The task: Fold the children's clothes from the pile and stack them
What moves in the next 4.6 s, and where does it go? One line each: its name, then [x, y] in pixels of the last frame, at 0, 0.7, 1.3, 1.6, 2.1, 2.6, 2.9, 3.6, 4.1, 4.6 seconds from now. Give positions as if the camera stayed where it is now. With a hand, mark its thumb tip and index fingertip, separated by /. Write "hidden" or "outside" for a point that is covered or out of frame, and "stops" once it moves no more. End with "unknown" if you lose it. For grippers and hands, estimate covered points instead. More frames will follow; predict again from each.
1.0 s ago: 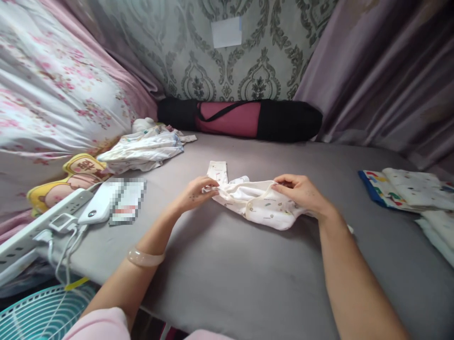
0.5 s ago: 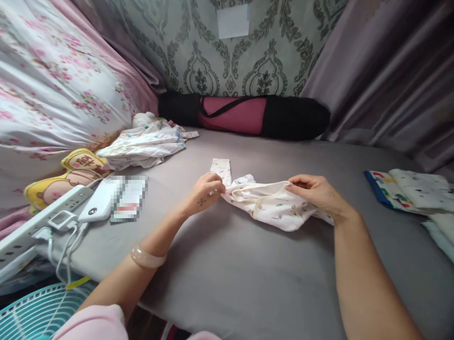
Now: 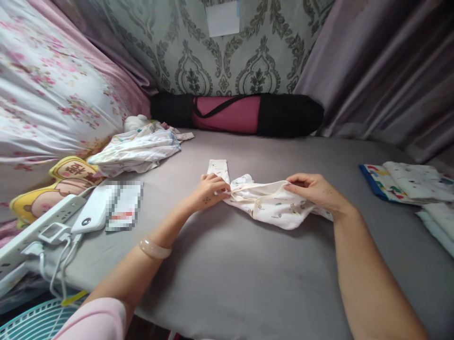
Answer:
white patterned baby shirt: [270, 203] [272, 199] [307, 195] [299, 186] [307, 188] outside [257, 244] [256, 214] [256, 202] [262, 201]
left hand: [231, 195]/[230, 193] [232, 173]/[228, 172] [227, 95]/[229, 88] [226, 110]/[227, 113] [229, 105]/[231, 102] [203, 171]/[208, 160] [236, 184]/[234, 187] [240, 168]/[235, 170] [240, 159]/[234, 162] [277, 169]/[280, 171]
right hand: [285, 187]/[284, 187] [292, 177]/[288, 176] [424, 107]/[381, 99] [395, 112]/[362, 110] [425, 107]/[378, 108] outside/[416, 190] [295, 192]/[292, 195] [283, 175]/[284, 176] [281, 165]/[284, 168] [312, 187]/[320, 195]

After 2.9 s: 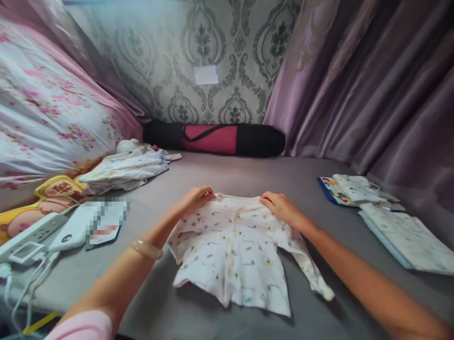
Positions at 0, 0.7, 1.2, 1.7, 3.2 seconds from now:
white patterned baby shirt: [233, 247] [235, 224] [235, 213] [239, 211] [234, 210]
left hand: [214, 194]/[214, 198] [220, 183]/[216, 185] [220, 175]/[216, 178] [250, 182]/[254, 184] [274, 198]/[269, 186]
right hand: [262, 199]/[261, 203] [256, 187]/[258, 188] [255, 179]/[258, 182] [280, 197]/[286, 203] [314, 204]/[318, 196]

